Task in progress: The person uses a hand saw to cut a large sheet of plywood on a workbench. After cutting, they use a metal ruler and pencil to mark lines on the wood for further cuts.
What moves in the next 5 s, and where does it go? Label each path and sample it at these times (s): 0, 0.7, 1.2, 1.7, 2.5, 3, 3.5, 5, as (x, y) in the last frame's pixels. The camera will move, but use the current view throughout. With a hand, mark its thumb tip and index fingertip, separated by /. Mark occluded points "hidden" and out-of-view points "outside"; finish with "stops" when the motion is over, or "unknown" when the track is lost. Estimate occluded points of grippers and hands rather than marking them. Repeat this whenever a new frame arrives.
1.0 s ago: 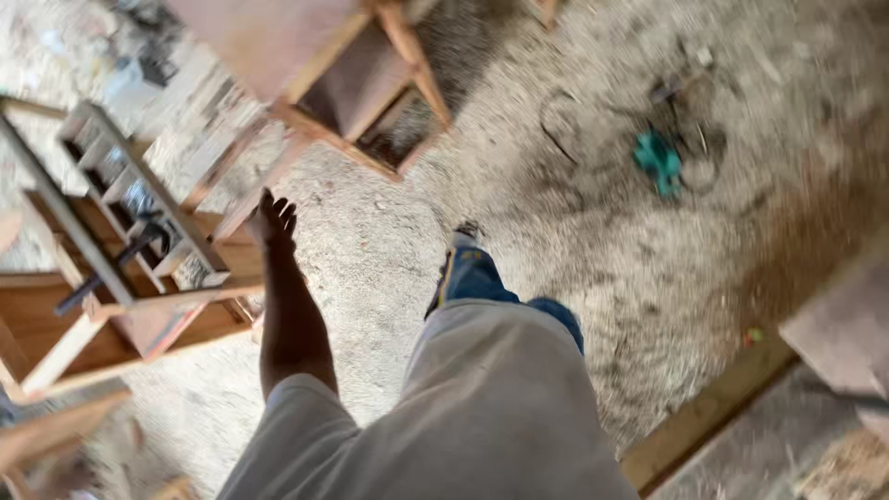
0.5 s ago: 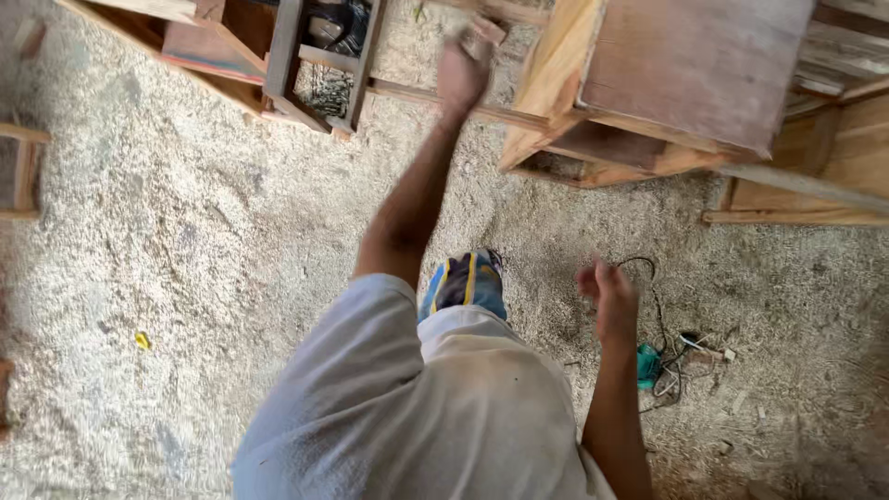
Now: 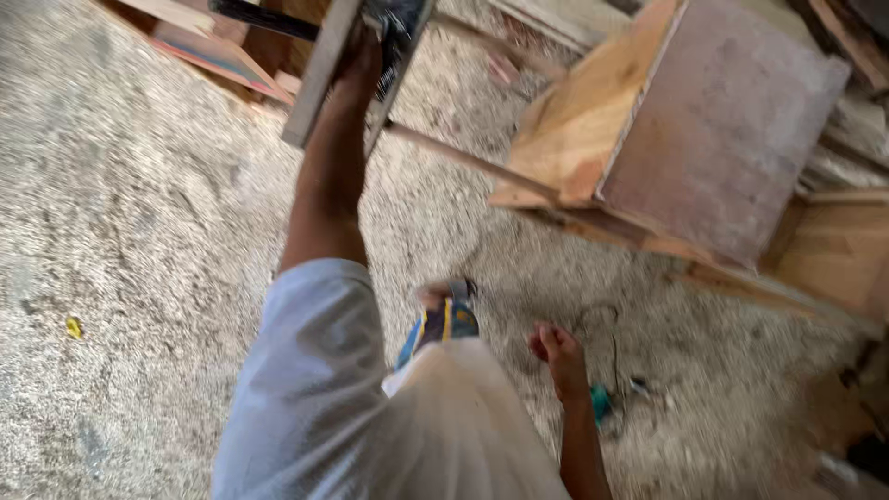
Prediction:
black-handled claw hammer: (308, 31) (579, 378) (604, 340) (437, 278) outside outside outside hidden
left hand: (366, 35)/(354, 3) (591, 367)/(599, 352) (616, 37)/(616, 38) (298, 254)/(300, 244) outside/(1, 207) outside outside outside
right hand: (547, 328)/(537, 338) (555, 354)/(547, 355) (591, 320)/(575, 326) (421, 282)/(433, 286) outside outside outside outside

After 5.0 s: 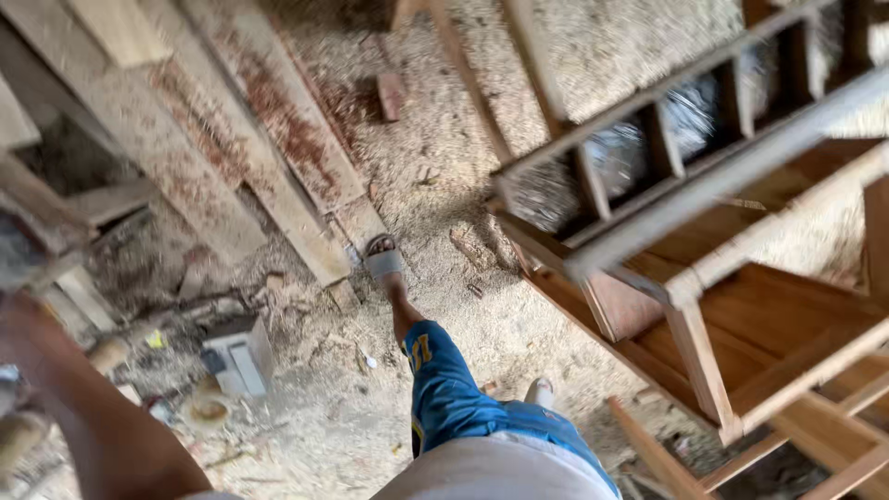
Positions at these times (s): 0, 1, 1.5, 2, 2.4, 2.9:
black-handled claw hammer: hidden (697, 472) (887, 360) outside outside outside
chisel with black and yellow handle: hidden (847, 440) outside outside outside hidden
left hand: (21, 296)/(2, 300) (837, 456)/(812, 456) outside outside outside outside
right hand: (686, 455)/(673, 473) (697, 458)/(685, 457) (858, 328)/(843, 330) outside outside outside

